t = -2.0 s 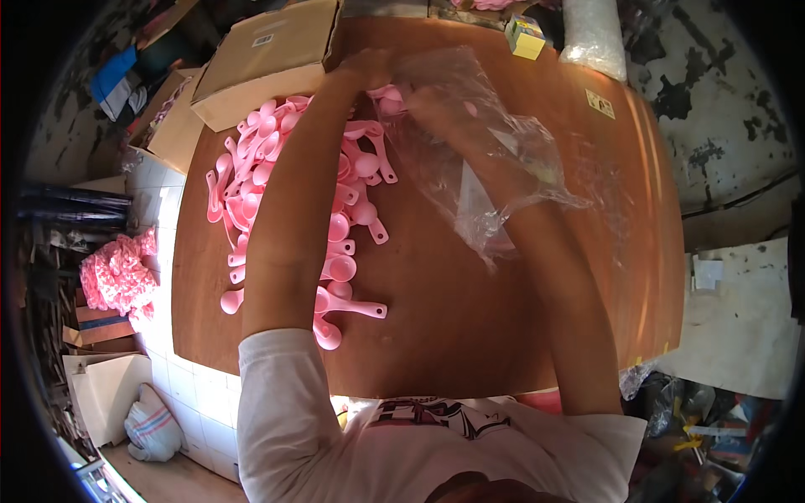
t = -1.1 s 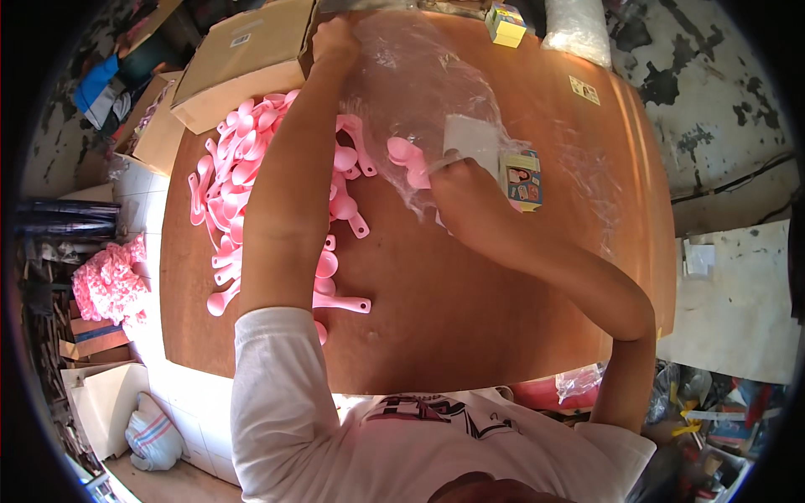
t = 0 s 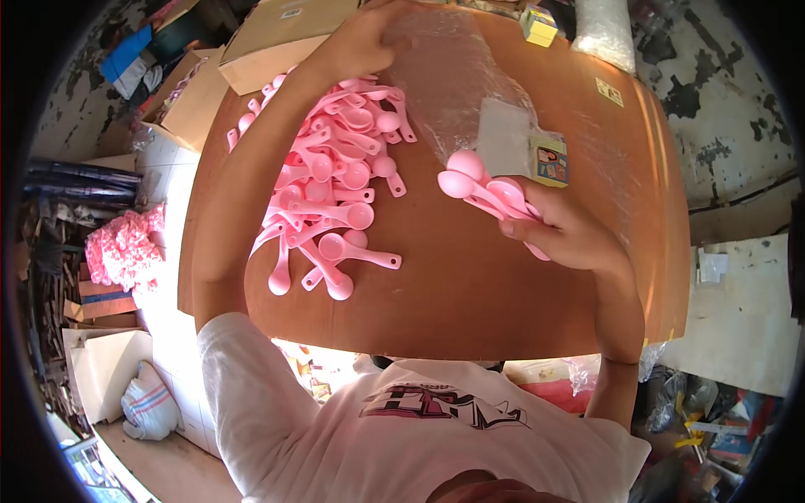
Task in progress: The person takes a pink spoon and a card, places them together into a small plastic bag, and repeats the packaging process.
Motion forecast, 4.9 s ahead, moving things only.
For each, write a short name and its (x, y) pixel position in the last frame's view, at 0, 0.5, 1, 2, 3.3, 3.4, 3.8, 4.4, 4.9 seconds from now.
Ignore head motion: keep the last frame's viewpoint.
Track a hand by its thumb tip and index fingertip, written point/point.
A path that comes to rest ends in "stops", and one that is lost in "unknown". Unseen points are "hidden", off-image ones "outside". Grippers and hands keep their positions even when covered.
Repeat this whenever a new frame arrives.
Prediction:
empty clear plastic bag: (450, 78) (425, 75) (425, 75) (493, 41) (478, 49) stops
bunch of pink spoons: (485, 186) (304, 102) hidden hidden hidden hidden hidden hidden hidden
single pink spoon: (528, 243) (528, 243) (528, 243) (528, 243) (536, 210) (584, 161) (549, 65) stops
left hand: (415, 32)/(430, 6) (229, 105)/(232, 82) (284, 123)/(282, 92) (446, 235)/(461, 211) (438, 240)/(446, 217) (441, 240)/(449, 216) (434, 242)/(442, 219) stops
right hand: (506, 227)/(489, 192) (318, 111)/(312, 98) (443, 104)/(434, 56) (543, 46)/(545, 41) (562, 229)/(565, 214) (605, 193)/(609, 178) (569, 66)/(564, 66) (562, 101)/(552, 87) (593, 86)/(586, 79)

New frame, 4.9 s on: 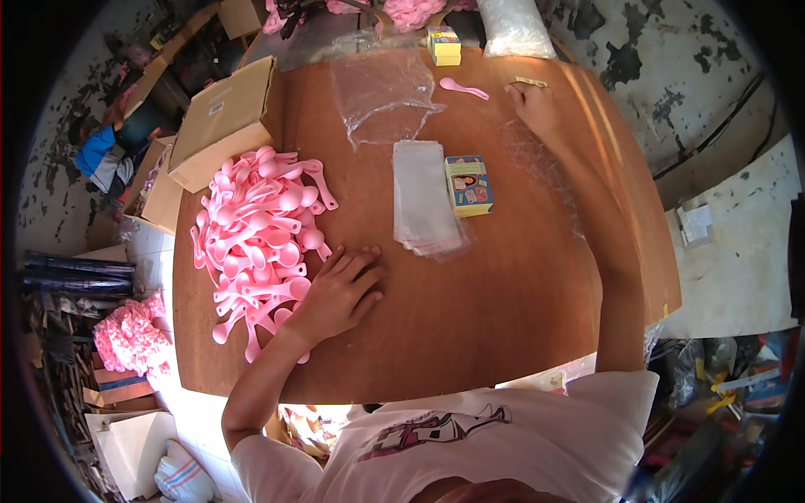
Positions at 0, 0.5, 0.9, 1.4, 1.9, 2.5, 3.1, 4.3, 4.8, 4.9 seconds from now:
empty clear plastic bag: (384, 96) (384, 96) (384, 96) (384, 96) (384, 96) (384, 96) (384, 96) (585, 188) (619, 281) (615, 275)
single pink spoon: (463, 89) (461, 86) outside hidden hidden hidden hidden hidden hidden hidden
large bag stuffed with plastic: (514, 26) (514, 26) (514, 26) (514, 26) (510, 23) (538, 21) (367, 58) (302, 26) (306, 54) (300, 71)
left hand: (377, 292)/(382, 269) (379, 295)/(385, 271) (378, 303)/(383, 276) (383, 299)/(388, 274) (376, 307)/(384, 279) (376, 308)/(383, 277) (363, 85)/(280, 60) (354, 28)/(246, 43) (374, 74)/(289, 92) (370, 84)/(287, 97)
right hand: (514, 90)/(506, 85) (482, 94)/(485, 94) outside (548, 12)/(547, 15) (509, 34)/(542, 57) (564, 50)/(562, 52) (465, 99)/(447, 91) (690, 200)/(686, 185) (708, 327)/(709, 308) (704, 314)/(704, 296)

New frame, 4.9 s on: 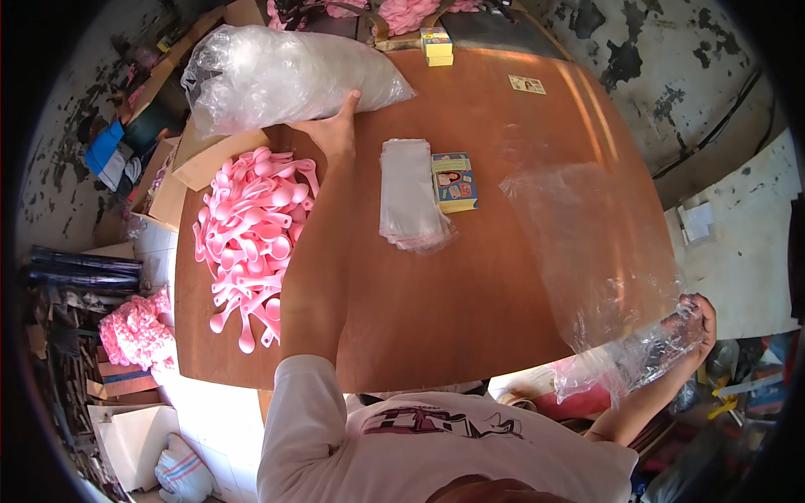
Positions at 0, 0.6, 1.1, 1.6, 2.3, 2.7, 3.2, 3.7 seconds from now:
empty clear plastic bag: (601, 270) (588, 237) (632, 265) (555, 235) (494, 210) (428, 184) (466, 232) (512, 205)
large bag stuffed with plastic: (289, 78) (281, 121) (296, 121) stops
left hand: (356, 88)/(281, 102) (340, 126)/(329, 127) (529, 210)/(547, 171) (545, 196)/(549, 173) (530, 235)/(499, 162) (417, 166)/(396, 133) (458, 251)/(467, 179) (194, 185)/(184, 166)
right hand: (698, 310)/(697, 291) (700, 243)/(692, 228) (745, 278)/(748, 245) (540, 295)/(544, 234) (475, 237)/(481, 198) (507, 193)/(470, 166) (443, 231)/(435, 187) (497, 207)/(493, 186)

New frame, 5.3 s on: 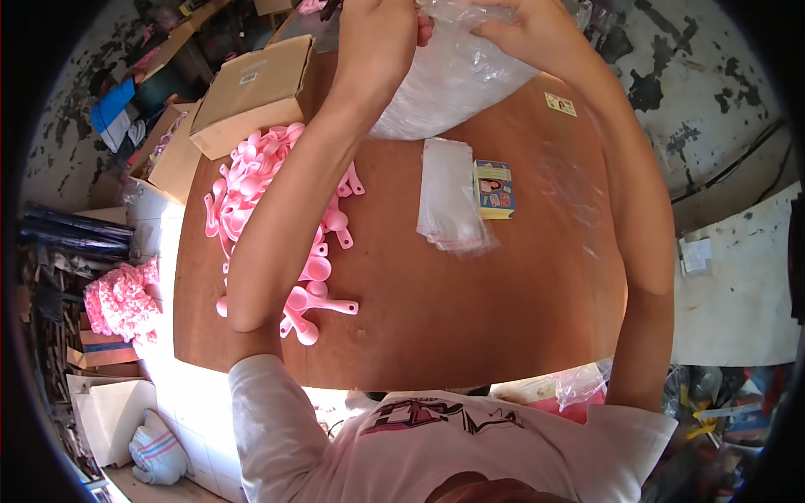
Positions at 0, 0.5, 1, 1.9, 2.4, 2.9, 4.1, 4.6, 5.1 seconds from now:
large bag stuffed with plastic: (450, 73) (452, 77) (450, 70) (449, 65) (436, 67) (436, 71) (419, 40) (435, 32) (537, 65)
left hand: outside outside/(429, 12) (453, 49)/outside (460, 23)/outside outside outside (374, 32)/(384, 2) outside outside
right hand: (476, 24)/(454, 0) (430, 46)/(413, 42) (423, 28)/(415, 30) (470, 13)/(439, 5) (427, 21)/(424, 25) (418, 22)/(417, 20) (539, 156)/(519, 130) (438, 127)/(519, 66) (509, 114)/(587, 80)

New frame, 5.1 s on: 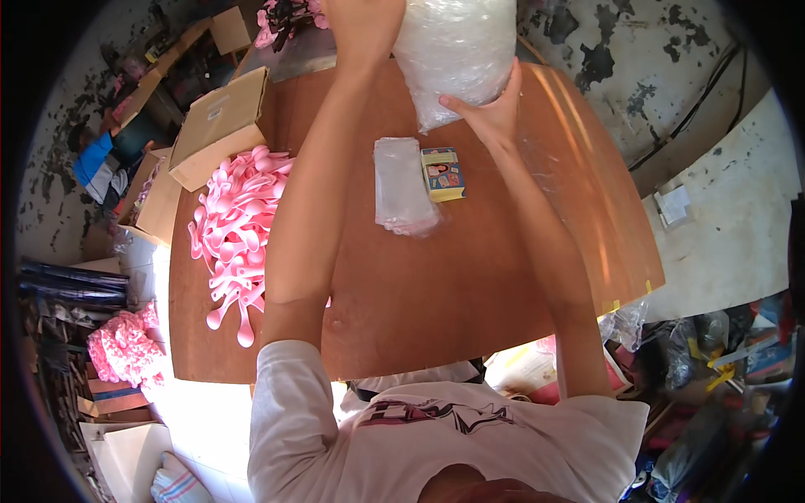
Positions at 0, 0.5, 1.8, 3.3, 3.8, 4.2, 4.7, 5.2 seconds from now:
large bag stuffed with plastic: (455, 50) (534, 22) (469, 44) stops
left hand: outside (369, 118)/(348, 107) unknown
right hand: (441, 100)/(510, 54) (504, 55)/(555, 56) (409, 134)/(403, 128) (479, 376)/(471, 365) (456, 358)/(462, 340) (459, 367)/(455, 358) (480, 399)/(461, 385) (420, 234)/(416, 198)

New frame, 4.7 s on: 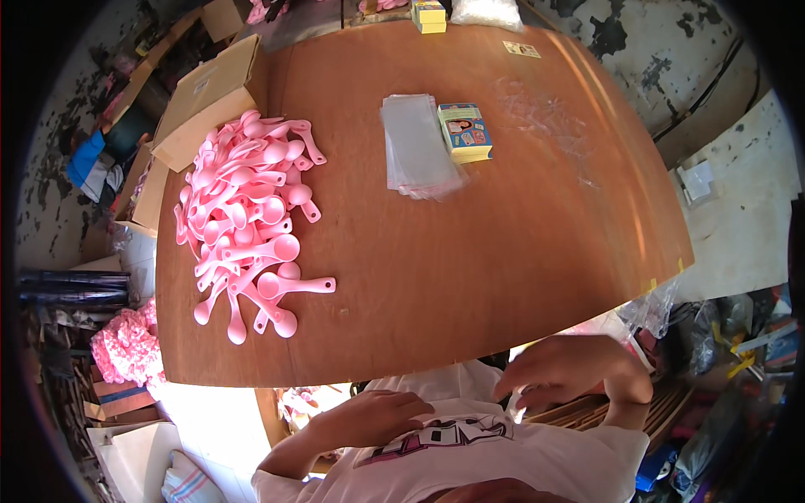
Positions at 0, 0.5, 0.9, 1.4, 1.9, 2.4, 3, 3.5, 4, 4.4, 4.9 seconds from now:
left hand: (413, 419)/(418, 403) (421, 211)/(401, 154) (420, 195)/(399, 150) (403, 177)/(401, 117) (383, 153)/(371, 105) (389, 215)/(377, 163) (394, 219)/(381, 168) (394, 223)/(382, 170) (393, 221)/(383, 167) (381, 247)/(383, 192) outside
right hand: (519, 400)/(496, 383) (441, 200)/(435, 156) (439, 188)/(440, 167) (434, 89)/(438, 77) (399, 84)/(410, 73) (439, 204)/(396, 156) (426, 193)/(401, 154) (425, 191)/(418, 167) (428, 208)/(427, 193) (431, 275)/(432, 267) (434, 275)/(436, 268)

